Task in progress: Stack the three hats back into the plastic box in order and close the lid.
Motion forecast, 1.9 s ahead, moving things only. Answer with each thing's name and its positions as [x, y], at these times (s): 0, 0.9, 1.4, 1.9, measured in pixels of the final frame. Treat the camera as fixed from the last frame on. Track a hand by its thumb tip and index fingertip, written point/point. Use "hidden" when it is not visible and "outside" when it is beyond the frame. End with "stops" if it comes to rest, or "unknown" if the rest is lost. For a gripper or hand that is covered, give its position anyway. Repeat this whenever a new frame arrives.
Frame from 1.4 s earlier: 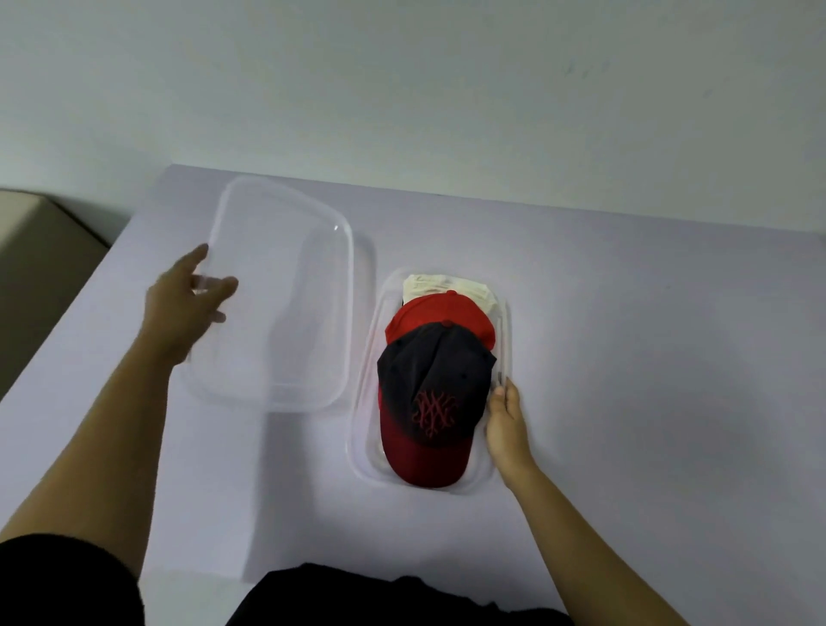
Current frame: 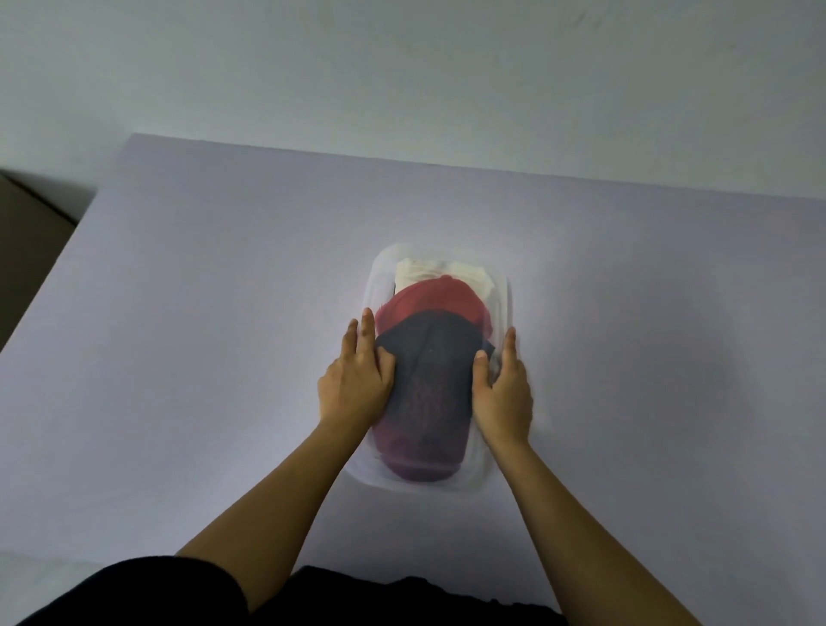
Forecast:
clear plastic lid: [430, 361] [462, 306] [497, 227] [502, 213]
clear plastic box with hats: [429, 374] [459, 318] [494, 241] [499, 226]
left hand: [384, 340]/[365, 306] [407, 318]/[380, 297] [452, 229]/[428, 218] [461, 215]/[433, 192]
right hand: [484, 348]/[518, 323] [504, 347]/[533, 331] [535, 252]/[559, 240] [536, 230]/[567, 214]

